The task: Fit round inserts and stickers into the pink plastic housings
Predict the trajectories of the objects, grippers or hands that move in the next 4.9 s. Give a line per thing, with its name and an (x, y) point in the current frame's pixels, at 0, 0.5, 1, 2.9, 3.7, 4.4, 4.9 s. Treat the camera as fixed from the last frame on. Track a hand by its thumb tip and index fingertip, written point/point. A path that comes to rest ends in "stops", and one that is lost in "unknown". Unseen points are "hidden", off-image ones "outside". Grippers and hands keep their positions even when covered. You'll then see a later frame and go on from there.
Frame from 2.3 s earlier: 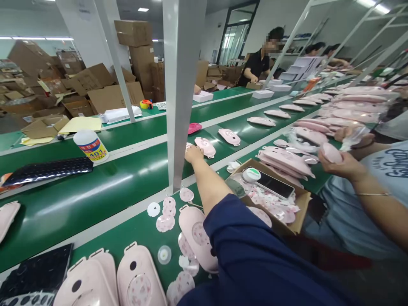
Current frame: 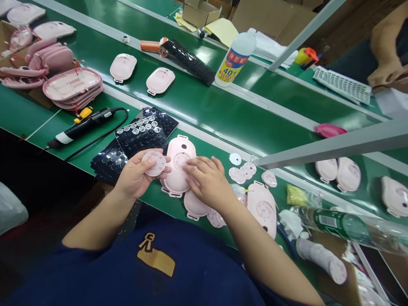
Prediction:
pink plastic housing: (160, 81) (160, 81) (160, 81) hidden (228, 206) (196, 171) (203, 177)
stack of round floral inserts: (154, 163) (129, 150) (202, 197) (213, 211) stops
round floral insert: hidden hidden hidden hidden (260, 234) (214, 189) (219, 198)
small clear glue bottle with yellow tip: (238, 192) (238, 192) (238, 192) (238, 192) (238, 192) (238, 192) (287, 235)
left hand: (159, 158)/(159, 152) (136, 149)/(131, 136) (220, 211)/(228, 206) unknown
right hand: (189, 177)/(182, 169) (196, 182)/(188, 174) (223, 205)/(219, 206) (228, 227)/(225, 219) (262, 259)/(260, 244) (246, 204)/(260, 188) (260, 228)/(268, 214)

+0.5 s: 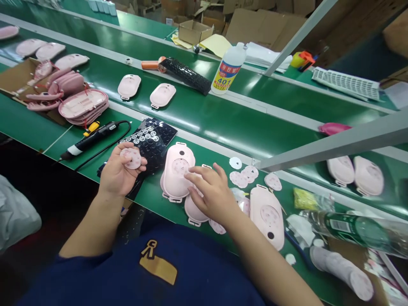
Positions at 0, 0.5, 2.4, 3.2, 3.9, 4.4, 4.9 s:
pink plastic housing: (163, 95) (163, 95) hidden (232, 214) (200, 180) (206, 185) (223, 194)
stack of round floral inserts: (131, 158) (199, 200) (215, 216) stops
round floral insert: hidden hidden hidden (254, 235) (208, 192) (214, 200) (228, 205)
small clear glue bottle with yellow tip: (237, 196) (237, 196) (237, 196) (237, 196) (237, 196) (283, 236) (279, 270)
left hand: (135, 156)/(130, 145) (212, 212)/(219, 206) unknown
right hand: (193, 186)/(185, 178) (216, 206)/(211, 208) (229, 233)/(226, 224) (258, 261)/(253, 245) (245, 207)/(258, 191) (256, 230)/(263, 215) (262, 270)/(261, 248)

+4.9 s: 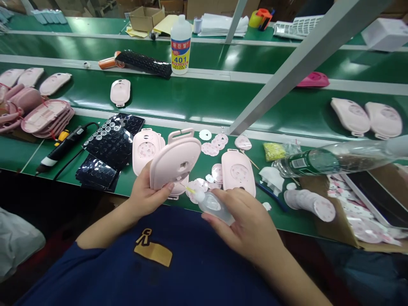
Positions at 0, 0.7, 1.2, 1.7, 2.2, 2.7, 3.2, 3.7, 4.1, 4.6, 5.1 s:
pink plastic housing: (175, 162) (164, 158) (163, 153) (118, 158) (175, 162) (186, 175) (174, 171) stops
round floral insert: (171, 167) (181, 163) (164, 153) (113, 153) (178, 165) (185, 169) (174, 164) (177, 164) stops
small clear glue bottle with yellow tip: (214, 206) (211, 194) (219, 203) (206, 160) stops
black sheet of round stickers: (110, 141) (110, 141) (110, 141) (110, 141) (110, 141) (110, 141) (91, 141) (156, 179) (161, 210) (78, 146) (99, 136)
left hand: (172, 184)/(166, 161) (169, 214)/(187, 156) (164, 168)/(157, 148) (97, 162)/(110, 149) (157, 166)/(164, 150) (99, 154)/(99, 144) (84, 156)/(73, 141) (139, 208)/(152, 205) (146, 210)/(148, 213) (44, 148)/(46, 139) (85, 144)/(69, 129)
right hand: (205, 211)/(208, 195) (225, 195)/(192, 189) (228, 215)/(201, 193) (203, 163)/(203, 155) (212, 169)/(222, 149) (185, 191)/(190, 193) (179, 180)/(189, 188) (168, 217)/(158, 222) (168, 227)/(164, 232) (186, 185)/(184, 191) (191, 188)/(189, 190)

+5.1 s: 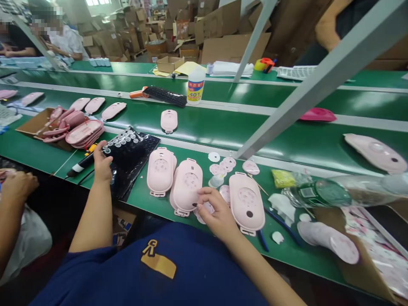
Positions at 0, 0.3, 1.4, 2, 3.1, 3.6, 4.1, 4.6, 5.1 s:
pink plastic housing: (188, 185) (188, 185) (188, 183) (190, 192) (188, 194) (202, 205) (188, 182) stops
round floral insert: (191, 180) (191, 180) (189, 193) hidden hidden hidden (187, 187) (189, 179) (188, 176)
black sheet of round stickers: (126, 150) (132, 149) (132, 149) (132, 149) (132, 149) (132, 149) (132, 149) (132, 149) (119, 159)
round black sticker: (195, 205) (193, 206) (200, 216) (198, 206) (205, 205) (194, 181) (187, 166) stops
left hand: (114, 155)/(104, 141) (105, 147)/(95, 140) (188, 196)/(186, 177) (192, 209)/(194, 181) (184, 209)/(186, 192) (194, 216)/(199, 204) (185, 187)/(181, 166) (122, 157)/(103, 149) (106, 152)/(97, 146)
right hand: (200, 204)/(199, 206) (197, 205)/(196, 208) (204, 214)/(202, 218) (202, 203)/(205, 209) (203, 201)/(207, 209) (200, 209)/(197, 186) (193, 203)/(192, 181) (192, 192)/(192, 186) (192, 188)/(199, 193)

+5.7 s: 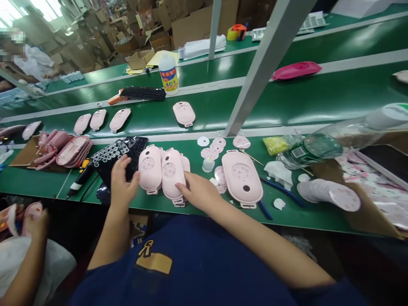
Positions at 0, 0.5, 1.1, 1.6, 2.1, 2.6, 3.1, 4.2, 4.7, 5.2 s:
pink plastic housing: (242, 178) (242, 178) (241, 176) (262, 179) (213, 192) (151, 195) (159, 202) (156, 170) (175, 185) (183, 184)
left hand: (137, 172)/(130, 159) (159, 180)/(156, 167) (165, 186)/(169, 177) (160, 187)/(164, 179) (186, 219)/(198, 184) (144, 187)/(153, 173) (145, 186)/(160, 169) (143, 180)/(140, 160) (165, 207)/(166, 194) (163, 197)/(170, 175)
right hand: (178, 184)/(182, 182) (196, 204)/(194, 194) (243, 188)/(266, 172) (270, 190)/(277, 179) (241, 233)/(237, 198) (235, 216)/(234, 214) (233, 218)/(237, 220) (200, 196)/(197, 181) (202, 191)/(195, 165) (196, 183)/(191, 165)

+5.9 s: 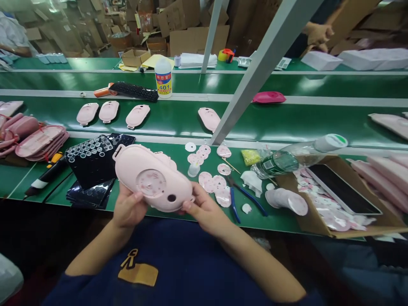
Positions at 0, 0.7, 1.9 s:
pink plastic housing: (153, 178) (151, 173) (163, 180)
small clear glue bottle with yellow tip: (193, 169) (196, 201) (197, 214)
left hand: (139, 191)/(132, 160) (148, 195)/(137, 164) (155, 209)/(150, 172)
right hand: (186, 196)/(187, 184) (196, 209)/(189, 186) (201, 220)/(189, 199)

